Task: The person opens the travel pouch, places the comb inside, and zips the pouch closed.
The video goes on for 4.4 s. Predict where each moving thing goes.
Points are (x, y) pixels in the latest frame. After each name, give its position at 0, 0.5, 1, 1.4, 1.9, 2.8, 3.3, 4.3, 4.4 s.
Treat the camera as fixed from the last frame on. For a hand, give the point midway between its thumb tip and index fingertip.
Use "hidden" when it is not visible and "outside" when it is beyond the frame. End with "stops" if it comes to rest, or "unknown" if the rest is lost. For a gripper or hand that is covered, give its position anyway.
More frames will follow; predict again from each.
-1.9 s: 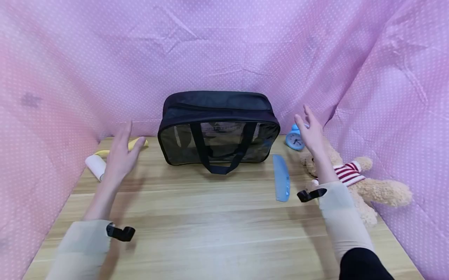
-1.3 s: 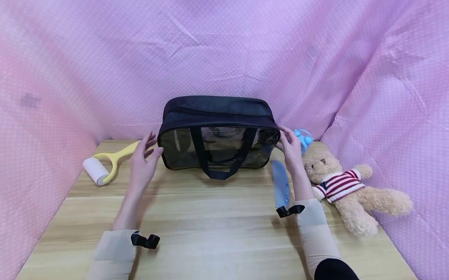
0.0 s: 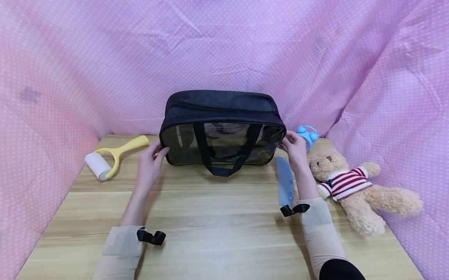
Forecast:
right hand: (280, 134) (282, 131) (284, 126) (286, 117) (286, 104) (263, 94) (243, 90) (206, 85) (202, 84)

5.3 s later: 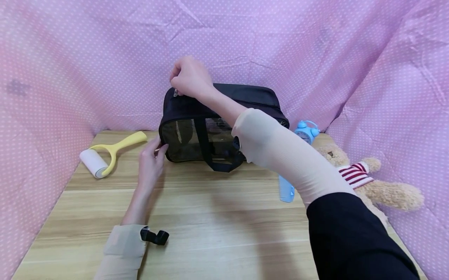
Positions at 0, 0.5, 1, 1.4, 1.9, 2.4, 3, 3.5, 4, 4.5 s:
light blue comb: (286, 187) (286, 187) (286, 187) (286, 187) (286, 187) (286, 187) (286, 187) (286, 187) (286, 187) (294, 179)
right hand: (170, 80) (167, 82) (165, 81) (180, 78) (218, 89) (252, 122) (266, 150) (269, 164) (278, 171) (281, 174)

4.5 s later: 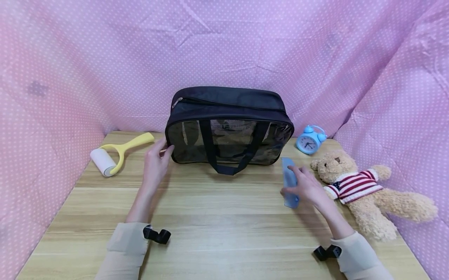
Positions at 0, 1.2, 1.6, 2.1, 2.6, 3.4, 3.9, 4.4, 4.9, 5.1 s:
light blue comb: (290, 181) (291, 181) (294, 176) (300, 166) (304, 157) (317, 134) (321, 118) (321, 103) (314, 93) (309, 90)
left hand: (169, 141) (169, 141) (169, 141) (169, 140) (163, 132) (174, 91) (191, 91) (196, 97) (199, 102) (199, 103)
right hand: (285, 179) (291, 181) (296, 181) (305, 170) (312, 160) (326, 138) (333, 123) (332, 108) (324, 98) (320, 94)

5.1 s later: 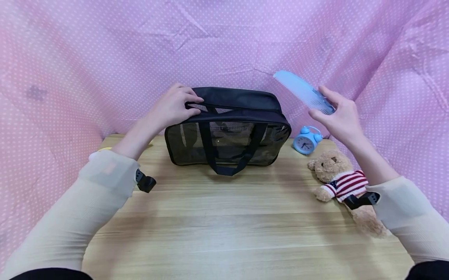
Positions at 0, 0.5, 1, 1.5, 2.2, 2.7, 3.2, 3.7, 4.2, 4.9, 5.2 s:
light blue comb: (304, 93) (284, 89) (265, 92) (250, 94) (232, 101) (227, 104) (217, 152) stops
left hand: (198, 105) (199, 106) (198, 107) (199, 107) (199, 109) (199, 109) (199, 107) (192, 97) (162, 110) (169, 127) (169, 127)
right hand: (315, 96) (295, 90) (277, 90) (261, 89) (241, 95) (232, 98) (232, 97) (228, 93) (212, 83) (174, 93) (167, 101)

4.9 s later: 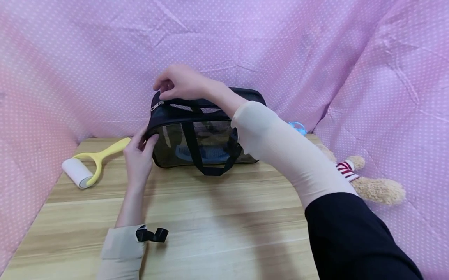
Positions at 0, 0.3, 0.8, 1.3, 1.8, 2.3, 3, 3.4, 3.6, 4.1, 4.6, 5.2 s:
right hand: (153, 92) (146, 101) (146, 106) (146, 106) (146, 93) (164, 95) (173, 100) (176, 100) (181, 99) (191, 97) (201, 94) (219, 94)

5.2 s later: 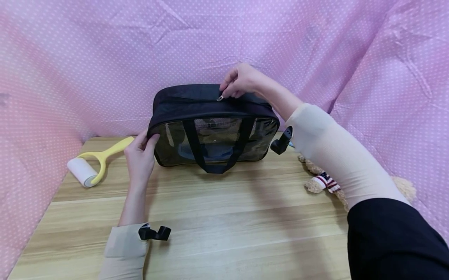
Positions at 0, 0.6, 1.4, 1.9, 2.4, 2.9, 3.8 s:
right hand: (220, 92) (232, 91) (249, 90) (261, 91) (273, 94) (279, 100) (280, 117)

